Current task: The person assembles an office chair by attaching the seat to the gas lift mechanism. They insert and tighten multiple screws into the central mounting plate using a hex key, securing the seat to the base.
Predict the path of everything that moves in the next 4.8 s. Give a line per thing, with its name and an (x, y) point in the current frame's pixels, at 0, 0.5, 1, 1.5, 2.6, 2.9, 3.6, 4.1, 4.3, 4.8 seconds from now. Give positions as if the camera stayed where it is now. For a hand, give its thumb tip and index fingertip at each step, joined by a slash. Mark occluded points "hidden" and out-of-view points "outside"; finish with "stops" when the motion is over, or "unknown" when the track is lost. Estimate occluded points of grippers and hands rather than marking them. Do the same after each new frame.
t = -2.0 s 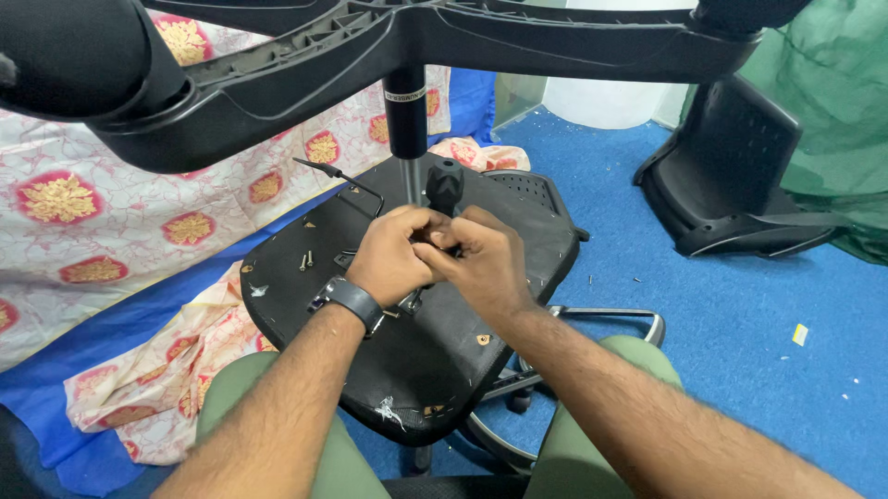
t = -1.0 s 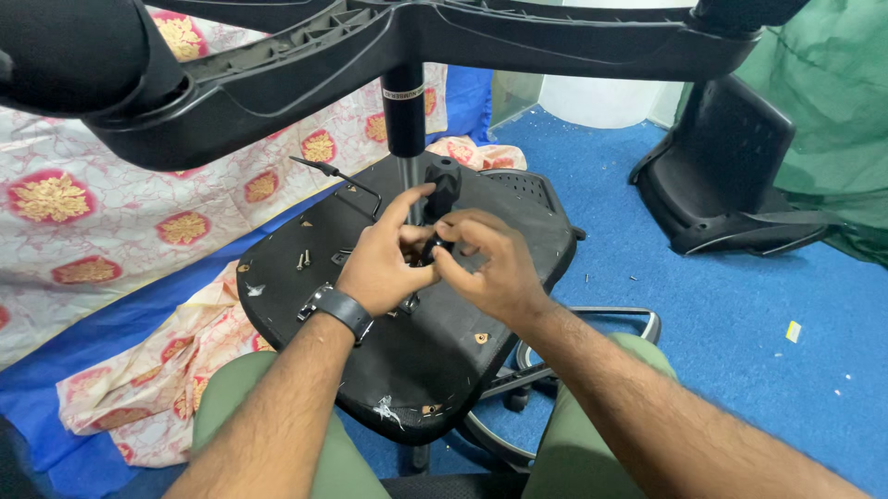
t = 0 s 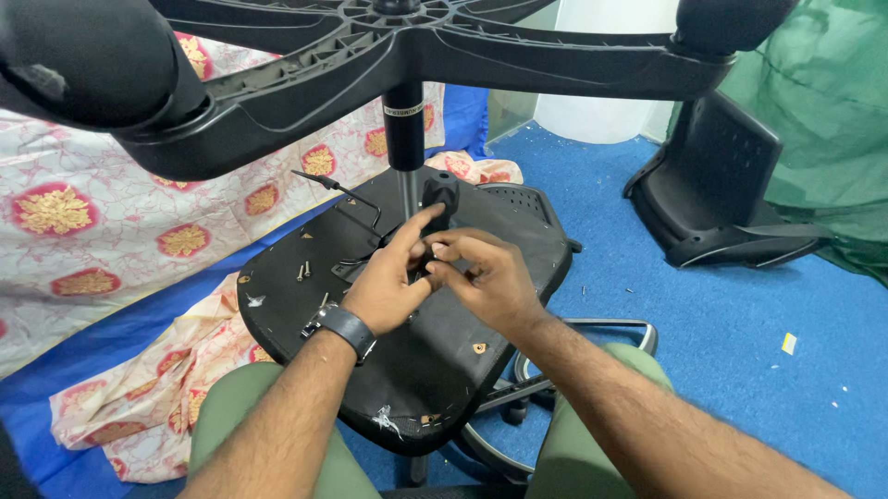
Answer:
left hand: (440, 280)/(440, 204) (448, 263)/(441, 247) (435, 260)/(430, 243) (448, 276)/(441, 226) (440, 275)/(431, 190) (447, 272)/(453, 223) (441, 257)/(434, 223) (444, 267)/(432, 208) (445, 270)/(434, 215) (441, 267)/(433, 236)

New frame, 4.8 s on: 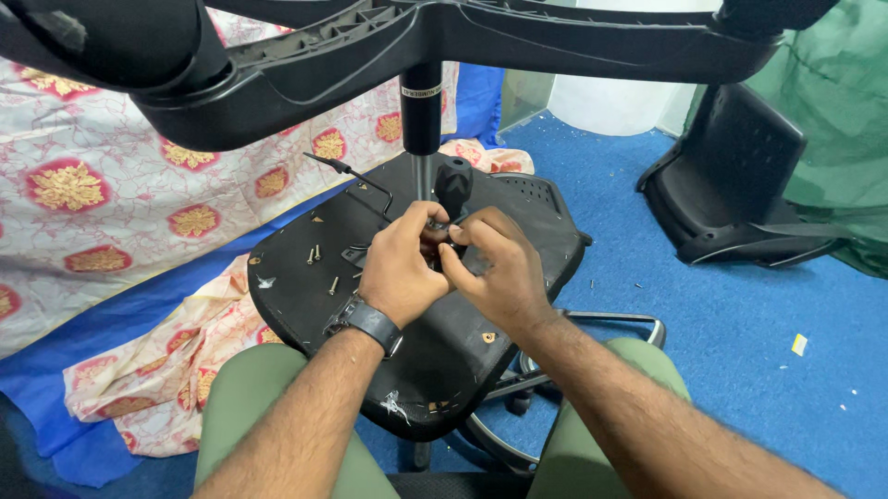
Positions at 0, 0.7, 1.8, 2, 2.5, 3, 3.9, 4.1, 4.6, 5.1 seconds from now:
left hand: (453, 255)/(446, 222) (450, 252)/(452, 228) (451, 259)/(445, 214) (437, 252)/(442, 221) (438, 261)/(428, 189) (440, 257)/(426, 189) (442, 259)/(433, 227) (439, 251)/(425, 205) (443, 263)/(445, 231) (444, 263)/(447, 217)
right hand: (446, 251)/(459, 237) (438, 255)/(462, 247) (439, 251)/(444, 232) (430, 249)/(447, 240) (435, 254)/(440, 239) (445, 253)/(446, 231) (431, 255)/(447, 244) stops

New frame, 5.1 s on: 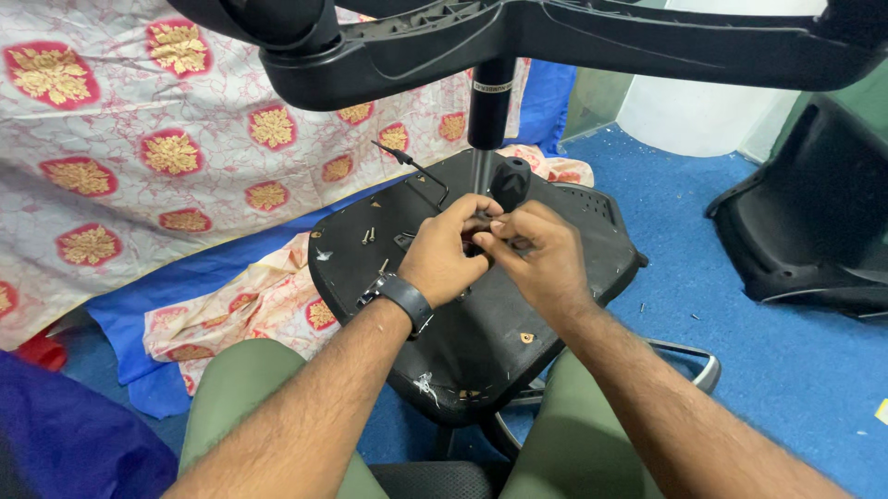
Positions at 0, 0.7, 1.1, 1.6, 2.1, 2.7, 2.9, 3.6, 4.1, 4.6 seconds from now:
left hand: (489, 252)/(497, 208) (485, 249)/(496, 206) (484, 249)/(479, 195) (489, 248)/(487, 221) (486, 241)/(485, 209) (491, 245)/(492, 225) (488, 248)/(493, 204) (494, 257)/(498, 199) (492, 253)/(494, 200) (485, 251)/(489, 181)

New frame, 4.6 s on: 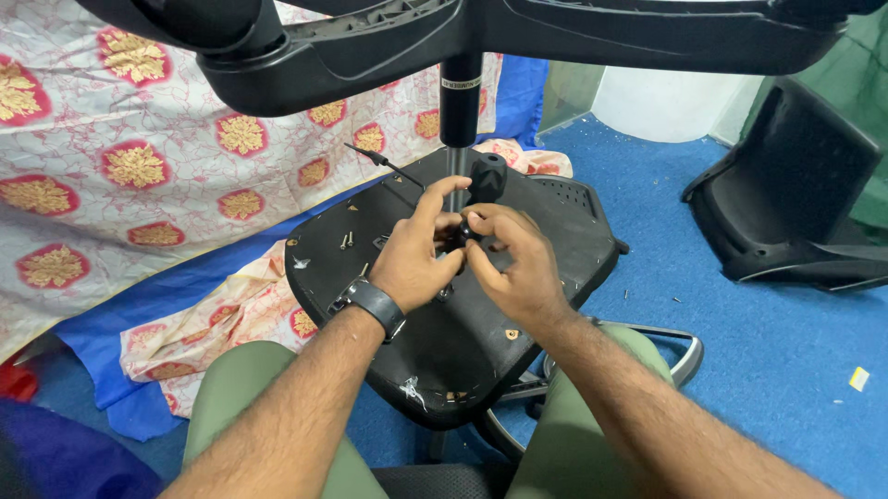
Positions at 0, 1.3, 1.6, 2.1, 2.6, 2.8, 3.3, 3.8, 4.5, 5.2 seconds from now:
left hand: (463, 251)/(464, 180) (468, 251)/(465, 186) (471, 249)/(466, 213) (473, 254)/(475, 199) (460, 254)/(465, 174) (472, 259)/(476, 212) (463, 251)/(466, 176) (468, 242)/(461, 181) (464, 246)/(460, 171) (455, 252)/(450, 157)
right hand: (470, 245)/(472, 222) (460, 239)/(470, 229) (452, 242)/(478, 237) (456, 240)/(477, 233) (460, 241)/(471, 225) (453, 238)/(478, 232) (467, 236)/(474, 221) (461, 237)/(468, 224) (462, 232)/(474, 217) (459, 239)/(470, 225)

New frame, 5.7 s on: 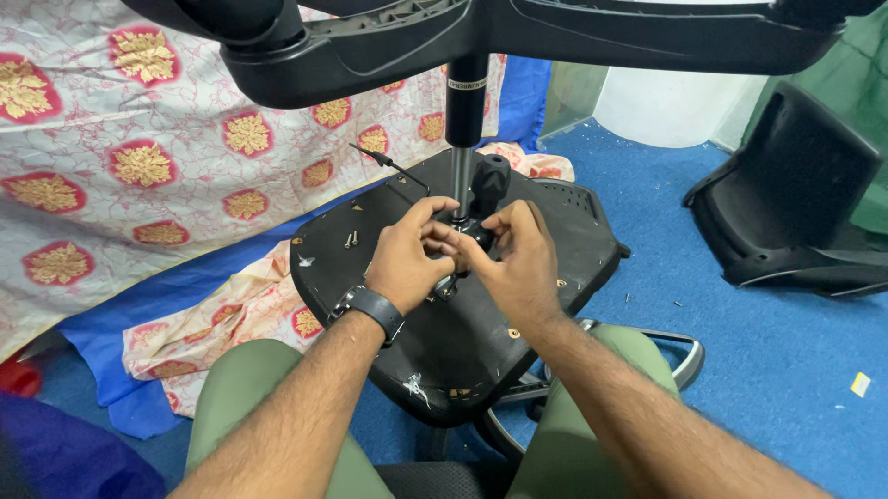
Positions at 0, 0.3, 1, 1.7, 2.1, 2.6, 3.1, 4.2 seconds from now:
left hand: (464, 258)/(457, 210) (463, 252)/(471, 218) (471, 264)/(471, 233) (472, 245)/(478, 230) (468, 247)/(465, 229) (477, 260)/(475, 228) (480, 262)/(478, 225) (477, 266)/(482, 209)
right hand: (459, 240)/(492, 227) (461, 248)/(473, 238) (468, 241)/(481, 233) (476, 241)/(484, 237) (465, 237)/(489, 238) (465, 242)/(498, 246) (472, 241)/(498, 245) (470, 246)/(491, 243)

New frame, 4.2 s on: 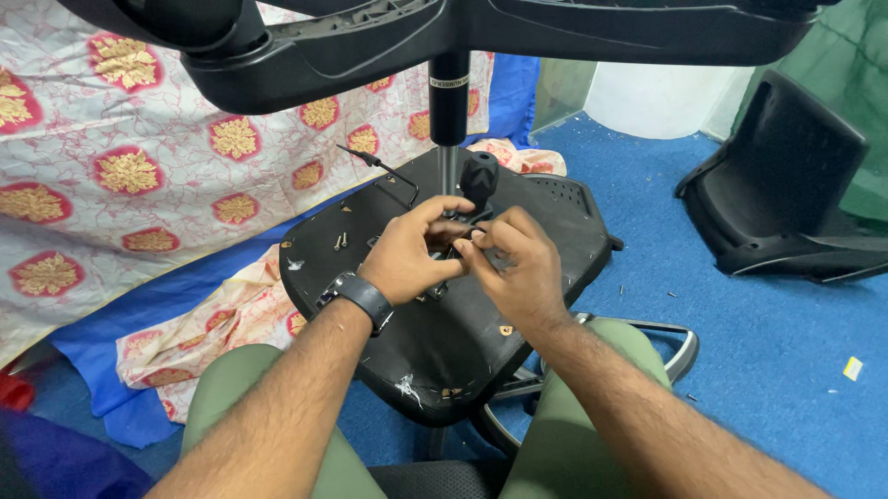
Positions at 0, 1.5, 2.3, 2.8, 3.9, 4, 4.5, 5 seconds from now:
left hand: (469, 265)/(472, 208) (465, 256)/(465, 234) (473, 256)/(467, 227) (473, 250)/(465, 219) (479, 263)/(474, 225) (478, 262)/(476, 210) (470, 260)/(466, 209) (456, 263)/(470, 187)

